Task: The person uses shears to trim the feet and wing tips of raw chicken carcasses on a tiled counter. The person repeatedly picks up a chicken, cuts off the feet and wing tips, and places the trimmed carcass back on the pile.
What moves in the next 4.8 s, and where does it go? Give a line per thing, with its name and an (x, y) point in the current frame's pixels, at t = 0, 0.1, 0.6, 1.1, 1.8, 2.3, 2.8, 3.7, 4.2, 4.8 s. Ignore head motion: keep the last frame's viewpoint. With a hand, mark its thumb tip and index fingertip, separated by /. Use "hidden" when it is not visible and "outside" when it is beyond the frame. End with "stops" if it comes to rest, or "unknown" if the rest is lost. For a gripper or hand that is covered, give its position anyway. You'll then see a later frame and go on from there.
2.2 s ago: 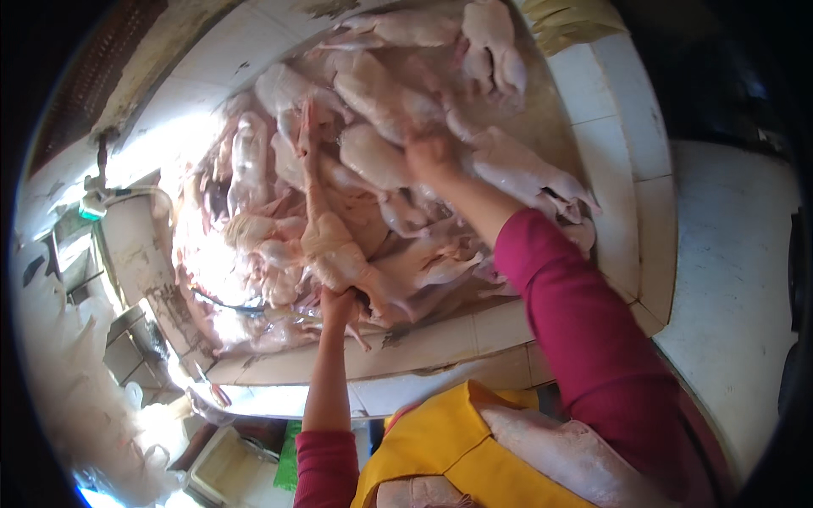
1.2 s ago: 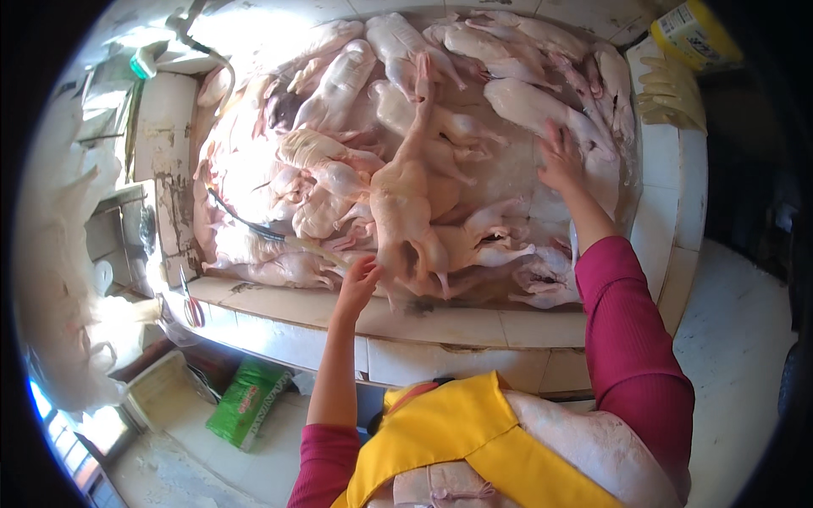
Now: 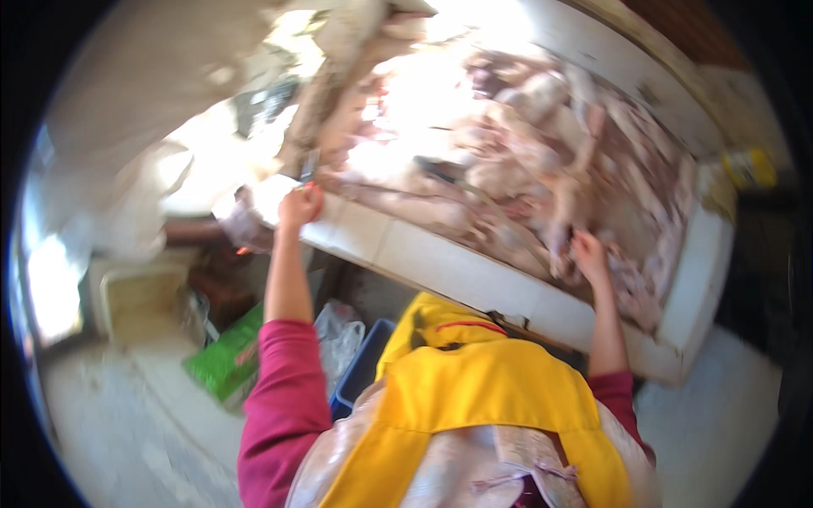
shears with red and yellow handles: (310, 184) (319, 184) (609, 245) (609, 242) (627, 228) (603, 192) (579, 258) (596, 268) (618, 266) (600, 276)
plucked poultry carcass: (569, 203) (569, 203) (569, 203) (569, 203) (607, 196) (633, 210) stops
plucked poultry carcass: (521, 137) (521, 137) (521, 137) (521, 137) (500, 127) (531, 149) (556, 230) (580, 246) (591, 249) (583, 247)
left hand: (308, 192)/(299, 205) (327, 190)/(320, 198) (553, 262)/(557, 252) (547, 198)/(544, 186) (514, 163)/(486, 151) (530, 192)/(519, 182) (545, 264)/(540, 253) (565, 297)/(566, 293) (571, 294)/(568, 292) (564, 286)/(563, 286)
right hand: (570, 239)/(570, 230) (559, 235)/(560, 227) (598, 229)/(598, 226) (601, 233)/(603, 235) (625, 220)/(631, 215) (593, 195)/(602, 188) (579, 263)/(585, 252) (585, 264)/(585, 258) (616, 268)/(613, 261) (587, 282)/(585, 274)

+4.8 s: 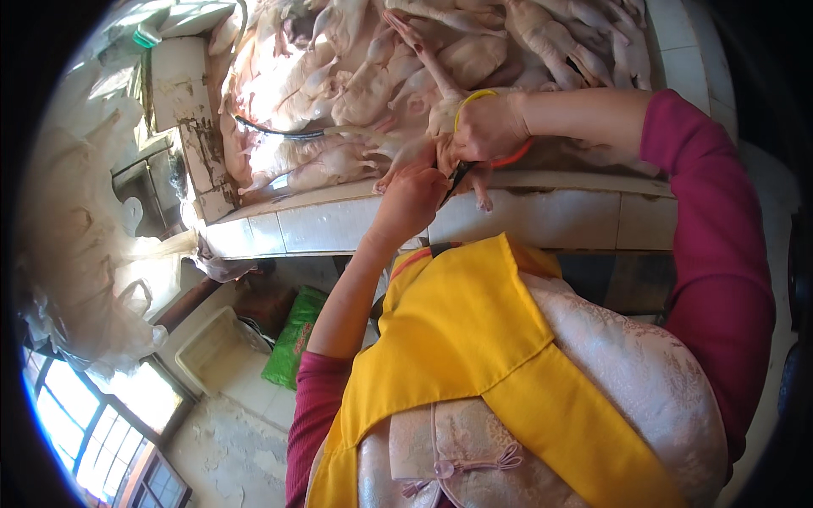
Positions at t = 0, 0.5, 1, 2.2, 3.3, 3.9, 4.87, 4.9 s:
shears with red and yellow handles: (473, 155) (450, 168) (435, 191) (418, 169) (509, 99) (514, 103) (579, 81) (582, 84)
plucked poultry carcass: (445, 127) (441, 131) (443, 125) (422, 127) (421, 115) (455, 42) (409, 76) (416, 69)
left hand: (441, 188)/(442, 187) (431, 185)/(434, 181) (397, 188)/(401, 183) (363, 200)/(372, 194) (306, 122)/(277, 108) (413, 77)/(406, 56) (400, 102)/(390, 82) (411, 99)/(402, 78)
right hand: (470, 167)/(464, 158) (451, 178)/(448, 162) (441, 195)/(440, 177) (421, 166)/(421, 155) (495, 102)/(510, 95) (505, 103)/(521, 102) (580, 68)/(586, 64) (577, 68)/(583, 65)

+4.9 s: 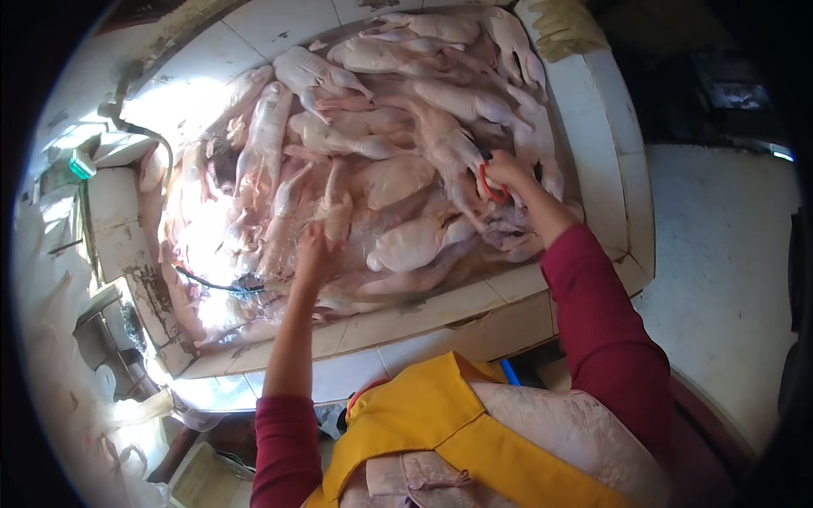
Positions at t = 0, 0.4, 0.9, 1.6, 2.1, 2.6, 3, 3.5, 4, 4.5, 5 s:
shears with red and yellow handles: (488, 177) (460, 199) (429, 281) (384, 276) (400, 315) (388, 329) (391, 332) (382, 352) (387, 365) (354, 318) (369, 349)
plucked poultry carcass: (448, 144) (406, 192) (378, 281) (365, 323) (364, 338) (360, 349) (359, 345) (354, 344) (361, 324) (357, 330) (360, 339)
plucked poultry carcass: (334, 218) (316, 239) stops
left hand: (335, 247)/(323, 225) (438, 256)/(431, 228) (401, 319)/(393, 321) (393, 348)/(391, 347) (389, 363)/(394, 356) (383, 363)/(386, 354) (374, 369)/(373, 362) (367, 372)/(365, 363) (364, 390)/(359, 376) (359, 397)/(355, 385) (358, 396)/(353, 384)
right hand: (481, 163)/(485, 156) (444, 194)/(447, 197) (419, 267)/(415, 283) (396, 266)/(379, 274) (409, 313)/(398, 312) (389, 326)/(376, 325) (390, 330)/(388, 319) (392, 349)/(384, 333) (392, 362)/(381, 353) (361, 310)/(351, 308) (371, 340)/(365, 334)

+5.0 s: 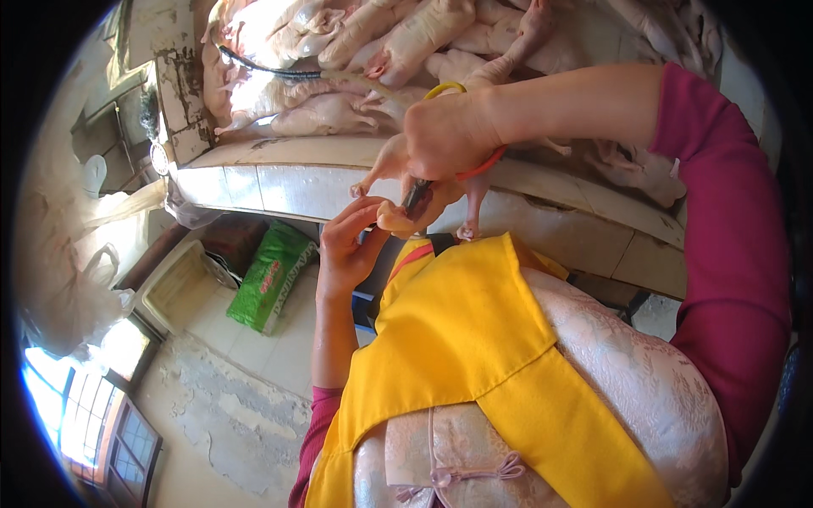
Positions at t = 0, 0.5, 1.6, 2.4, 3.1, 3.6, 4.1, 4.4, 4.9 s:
shears with red and yellow handles: (432, 175) (433, 155) (602, 177) (616, 242) (610, 251) (610, 257) (611, 257) (614, 262) (617, 264)
plucked poultry carcass: (438, 152) (434, 134) (440, 69) (616, 18) (612, 36) stops
plucked poultry carcass: (423, 36) (423, 36) (423, 36) (423, 36) (423, 36) (438, 22) (479, 2) (469, 14) (469, 14)
plucked poultry carcass: (360, 32) (360, 32) (360, 32) (360, 32) (360, 32) (360, 32) (360, 32) outside outside
left hand: (390, 225)/(392, 208) (356, 242)/(351, 228) (395, 115)/(386, 101) (605, 58)/(593, 36) (574, 72)/(571, 63) (451, 56)/(453, 19) (469, 32)/(479, 10) (418, 8)/outside (432, 14)/outside
right hand: (440, 166)/(436, 155) (447, 149)/(441, 139) (588, 164)/(603, 170) (598, 250)/(618, 254) (597, 248)/(620, 256) (603, 252)/(625, 258) (602, 252)/(627, 257) (606, 255)/(629, 261) (606, 259)/(631, 263)

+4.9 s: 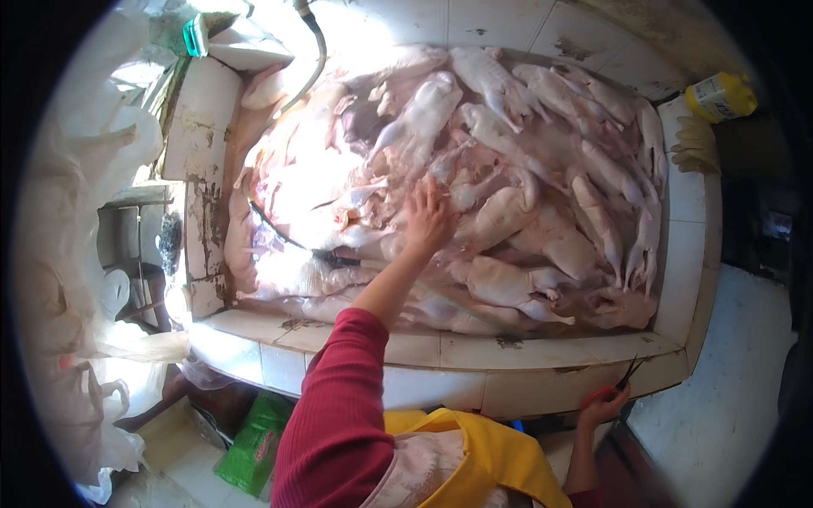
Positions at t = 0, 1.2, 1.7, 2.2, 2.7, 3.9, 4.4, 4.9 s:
shears with red and yellow handles: (617, 387) (615, 388) (615, 381) (622, 363) (582, 267) (548, 239) (578, 245) (601, 251)
black and clear water hose: (338, 259) (338, 259) (338, 259) (337, 268) (353, 307) (362, 298) (372, 310) (320, 278)
left hand: (455, 210)/(440, 182) (396, 191)/(391, 171) (479, 251)/(473, 230) (523, 323)/(518, 320) (528, 337)/(523, 328) (532, 333)/(518, 332) (538, 306)/(526, 297) (510, 290)/(505, 251)
right hand: (607, 387)/(628, 381) (610, 387)/(627, 381) (605, 382)/(624, 376) (611, 352)/(622, 346) (579, 246)/(575, 248) (541, 218)/(532, 222) (570, 228)/(567, 220) (616, 234)/(615, 224)

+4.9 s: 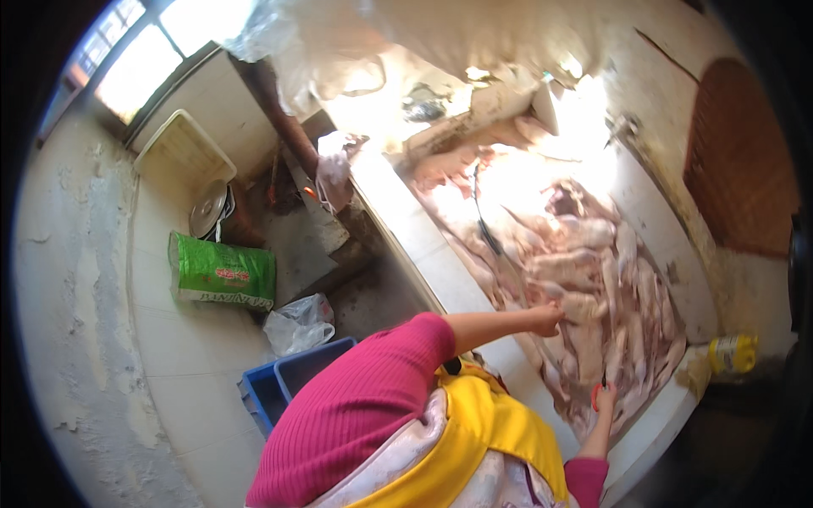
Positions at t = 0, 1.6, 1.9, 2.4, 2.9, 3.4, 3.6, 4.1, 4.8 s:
shears with red and yellow handles: (600, 391) (594, 358) (471, 228) (379, 182) stops
grey-purple cloth: (334, 171) (421, 254) (411, 261) (389, 263) (451, 276) (524, 295) (494, 281) (497, 342) (609, 505)
left hand: (562, 341)/(576, 321) (439, 285)/(455, 262) (430, 290)/(450, 272) (446, 283)/(452, 262) (473, 303)/(490, 286) (527, 249)/(546, 271) (490, 245)/(496, 247) (475, 261)/(482, 234) (507, 301)/(508, 279)
right hand: (613, 391)/(616, 386) (595, 345)/(595, 346) (472, 233)/(479, 223) (407, 209)/(409, 201) (483, 312)/(502, 298) (527, 259)/(539, 258) (493, 243)/(500, 247) (451, 336)/(468, 314) (615, 481)/(628, 482)

